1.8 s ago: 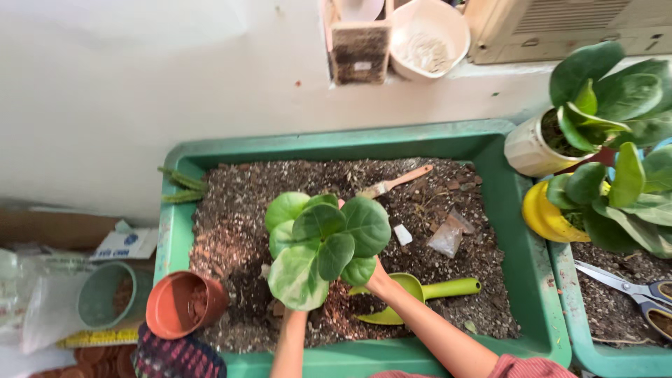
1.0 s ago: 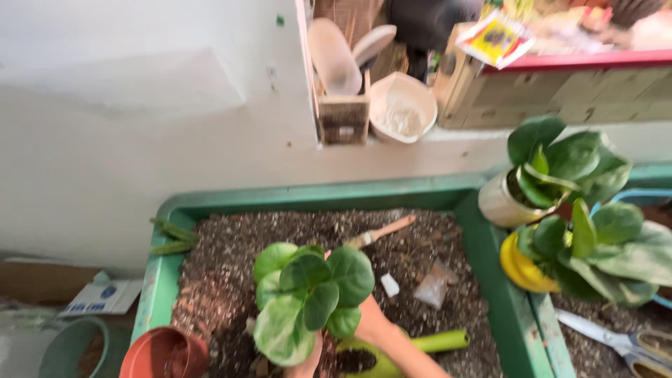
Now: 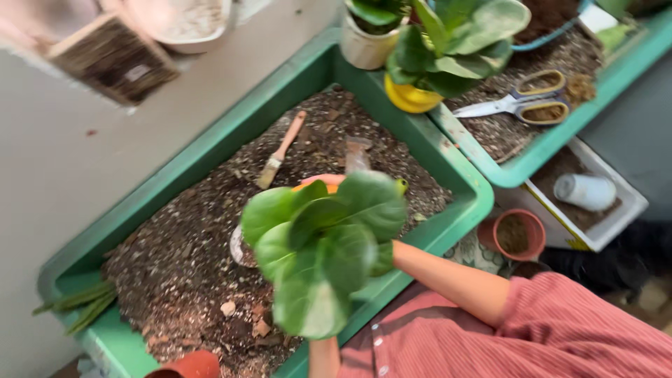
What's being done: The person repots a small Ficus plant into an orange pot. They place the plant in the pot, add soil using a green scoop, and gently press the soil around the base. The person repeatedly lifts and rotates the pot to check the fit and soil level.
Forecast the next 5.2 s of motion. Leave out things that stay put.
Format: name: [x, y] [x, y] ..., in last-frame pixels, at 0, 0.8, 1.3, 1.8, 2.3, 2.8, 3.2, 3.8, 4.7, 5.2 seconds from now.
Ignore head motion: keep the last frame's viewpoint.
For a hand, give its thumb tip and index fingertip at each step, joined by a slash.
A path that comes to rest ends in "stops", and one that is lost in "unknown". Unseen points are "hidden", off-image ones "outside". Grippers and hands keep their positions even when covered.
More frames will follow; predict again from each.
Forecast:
ficus plant in orange pot: [323, 239] [513, 147] [501, 139] [504, 130] [511, 125] [503, 127] [496, 137] [484, 133] [474, 114] [339, 97]
left hand: [330, 262]/[323, 249] [524, 188]/[511, 173] [521, 165]/[503, 153] [522, 157]/[503, 144] [529, 143]/[505, 126] [522, 147]/[502, 132] [516, 157]/[498, 142] [504, 162]/[489, 150] [523, 131]/[462, 143] [409, 110]/[297, 205]
right hand: [340, 245]/[327, 235] [505, 163]/[492, 151] [502, 159]/[487, 147] [496, 154]/[481, 143] [519, 157]/[504, 145] [506, 156]/[487, 152] [506, 154]/[488, 150] [505, 136]/[484, 137] [521, 150]/[517, 83] [390, 171]/outside

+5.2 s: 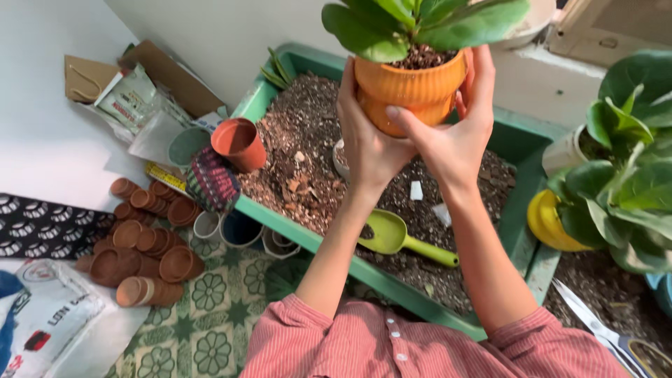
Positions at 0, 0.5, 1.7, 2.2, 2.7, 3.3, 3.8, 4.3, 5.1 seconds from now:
ficus plant in orange pot: [412, 55] [384, 24] [418, 31] [409, 36] [409, 41] [417, 52] [418, 43] [412, 28] [395, 57]
left hand: [439, 122]/[349, 60] [419, 91]/[340, 37] [431, 124]/[366, 31] [422, 124]/[356, 34] [417, 132]/[357, 42] [412, 150]/[362, 48] [427, 132]/[366, 33] [450, 96]/[373, 35] [406, 105]/[375, 48]
right hand: [390, 109]/[474, 37] [372, 87]/[387, 38] outside [488, 5]/[443, 8] [492, 28]/[443, 35] [531, 13]/[479, 30] [538, 25]/[489, 19] [459, 65]/[415, 47] [442, 76]/[407, 60]

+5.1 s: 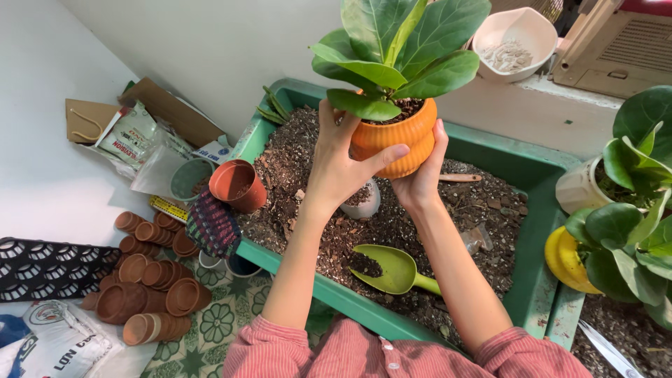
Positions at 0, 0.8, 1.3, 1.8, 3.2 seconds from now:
ficus plant in orange pot: [395, 101] [399, 95] [386, 106] [368, 146] [329, 189]
white plastic bowl of pebbles: [513, 45] [513, 45] [513, 45] [513, 45] [329, 175]
left hand: [406, 153]/[375, 95] [382, 151]/[351, 88] [371, 167]/[362, 94] [363, 196]/[369, 161] [303, 226]/[290, 176]
right hand: [444, 121]/[407, 100] [451, 117]/[408, 99] [438, 122]/[401, 104] [403, 158]/[386, 153] [441, 232]/[446, 209]

